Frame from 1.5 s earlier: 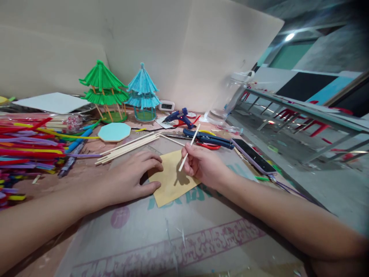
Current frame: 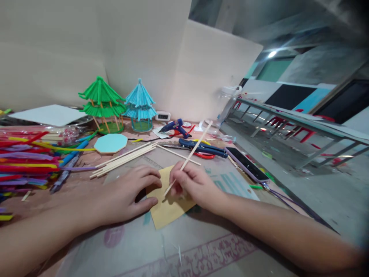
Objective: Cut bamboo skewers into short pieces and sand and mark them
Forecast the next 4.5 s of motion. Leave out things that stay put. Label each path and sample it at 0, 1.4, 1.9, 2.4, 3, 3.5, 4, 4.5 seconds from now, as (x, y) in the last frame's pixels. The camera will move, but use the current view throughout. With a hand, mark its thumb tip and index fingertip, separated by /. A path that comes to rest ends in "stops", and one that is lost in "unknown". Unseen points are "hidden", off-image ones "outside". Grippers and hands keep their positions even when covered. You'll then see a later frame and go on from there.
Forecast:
bamboo skewer: (188, 159) (183, 164) (185, 170) (186, 167) (183, 162) (184, 160) (185, 159) (186, 174)
yellow sandpaper sheet: (171, 195) (172, 194) (176, 207) stops
left hand: (155, 199)/(161, 189) (157, 200)/(164, 182) (158, 207)/(165, 188) (158, 207)/(165, 188) (158, 207)/(163, 189) (158, 207)/(163, 189) (158, 208)/(163, 189) (158, 207)/(162, 192)
right hand: (170, 169)/(172, 182) (171, 172)/(173, 183) (166, 185)/(163, 194) (169, 182)/(167, 189) (166, 186)/(164, 195) (166, 185)/(165, 194) (164, 185)/(164, 194) (163, 191)/(163, 200)

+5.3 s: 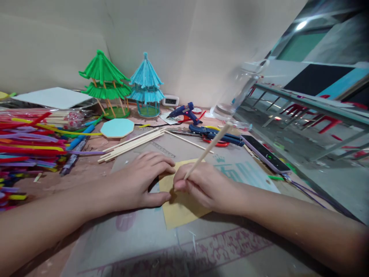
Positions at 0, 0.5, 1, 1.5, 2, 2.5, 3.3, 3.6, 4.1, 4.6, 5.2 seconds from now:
bamboo skewer: (202, 157) (201, 151) (194, 154) (189, 149) (205, 134) (196, 143) (200, 141) (199, 144) (196, 144) (198, 143) (218, 120)
yellow sandpaper sheet: (187, 194) (187, 195) (188, 193) (188, 195) (189, 195) (189, 191) (188, 191) (187, 192) (187, 191) (187, 189) (187, 173)
left hand: (169, 194)/(173, 180) (168, 195)/(173, 178) (167, 194)/(174, 175) (170, 175)/(175, 176) (168, 188)/(170, 177) (168, 185)/(171, 174) (167, 185)/(171, 174) (166, 185)/(170, 175) (167, 184)/(169, 175) (167, 183)/(170, 173) (140, 139)/(137, 143)
right hand: (177, 176)/(176, 184) (177, 171)/(176, 179) (177, 169)/(176, 177) (181, 149)/(182, 157) (190, 144)/(189, 153) (180, 167)/(178, 177) (179, 166)/(179, 176) (179, 168)/(179, 179) (177, 170)/(176, 181) (179, 165)/(178, 175) (191, 135)/(186, 149)

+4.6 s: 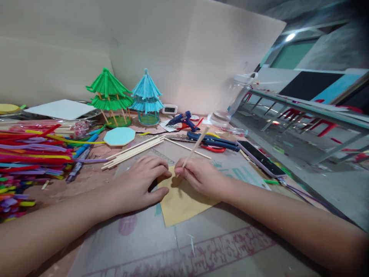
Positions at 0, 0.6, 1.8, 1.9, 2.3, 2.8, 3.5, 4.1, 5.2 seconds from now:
bamboo skewer: (192, 152) (207, 133) (179, 141) (187, 147) stops
bamboo skewer: hidden hidden (143, 137) (143, 138) (142, 140) (191, 162) (216, 141) (188, 158) (189, 156)
yellow sandpaper sheet: (186, 195) (185, 179) (185, 179) (185, 179) (185, 179) (185, 179) (184, 181) stops
left hand: (167, 189)/(169, 179) (141, 147)/(138, 151) (126, 167)/(130, 161) (124, 168)/(130, 161) (131, 162)/(127, 160) unknown
right hand: (177, 171)/(177, 181) (188, 143)/(184, 156) (188, 152)/(183, 148) (187, 153)/(183, 149) (187, 153)/(182, 149) (191, 169)/(178, 155) (193, 151)/(188, 163) (176, 171)/(174, 178) (176, 173)/(175, 183)

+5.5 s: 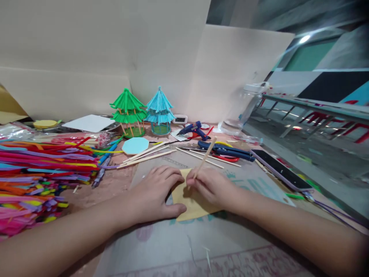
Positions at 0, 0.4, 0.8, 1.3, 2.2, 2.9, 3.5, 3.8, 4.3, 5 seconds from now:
bamboo skewer: (202, 164) (203, 169) (200, 167) (204, 177) (201, 160) (202, 162) (217, 152) (208, 171) (203, 170) (204, 169)
left hand: (182, 210)/(185, 187) (183, 209)/(185, 186) (182, 209)/(184, 186) (182, 207)/(184, 186) (183, 207)/(184, 186) (183, 188)/(186, 189) (178, 186)/(182, 181) (179, 195)/(184, 184) (178, 206)/(185, 184) (178, 207)/(185, 186)
right hand: (189, 183)/(189, 193) (189, 185)/(188, 193) (188, 185)/(188, 193) (188, 188)/(187, 195) (189, 182)/(190, 190) (197, 165)/(195, 171) (205, 157)/(203, 167) (194, 186)/(197, 200) (192, 180)/(194, 192) (192, 179)/(194, 192)

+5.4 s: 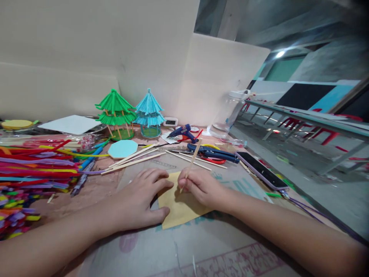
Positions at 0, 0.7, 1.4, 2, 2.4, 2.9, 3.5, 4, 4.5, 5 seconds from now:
bamboo skewer: (191, 165) (189, 163) (192, 156) (197, 154) (190, 165) (195, 164) (197, 175) (193, 174) (193, 166) (191, 168)
left hand: (165, 210)/(174, 187) (165, 209)/(174, 187) (165, 210)/(173, 187) (170, 203)/(173, 185) (167, 190)/(172, 188) (167, 190)/(168, 194) (168, 207)/(174, 190) (169, 211)/(172, 192) stops
right hand: (181, 174)/(182, 185) (180, 172)/(179, 182) (181, 168)/(182, 177) (188, 157)/(187, 169) (183, 168)/(182, 172) (185, 169)/(181, 175) (178, 195)/(180, 206) (178, 201)/(178, 212) (179, 195)/(178, 205) (177, 196)/(178, 206)

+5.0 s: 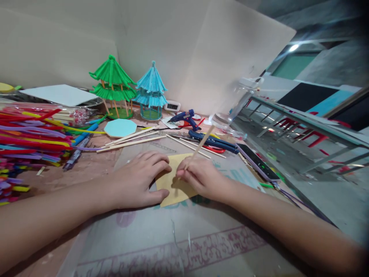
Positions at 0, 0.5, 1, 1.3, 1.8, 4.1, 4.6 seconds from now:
bamboo skewer: (195, 153) (196, 158) (197, 171) (198, 173) (193, 172) (199, 143) (199, 143)
left hand: (166, 193)/(171, 175) (166, 192)/(171, 175) (166, 192)/(171, 174) (166, 191)/(171, 174) (167, 192)/(171, 175) (135, 158)/(132, 153) (139, 149)/(132, 154)
right hand: (178, 180)/(177, 189) (179, 179)/(177, 188) (179, 182)/(176, 192) (179, 182)/(177, 191) (179, 183)/(177, 193) (213, 131)/(209, 136) (196, 150)/(193, 151)

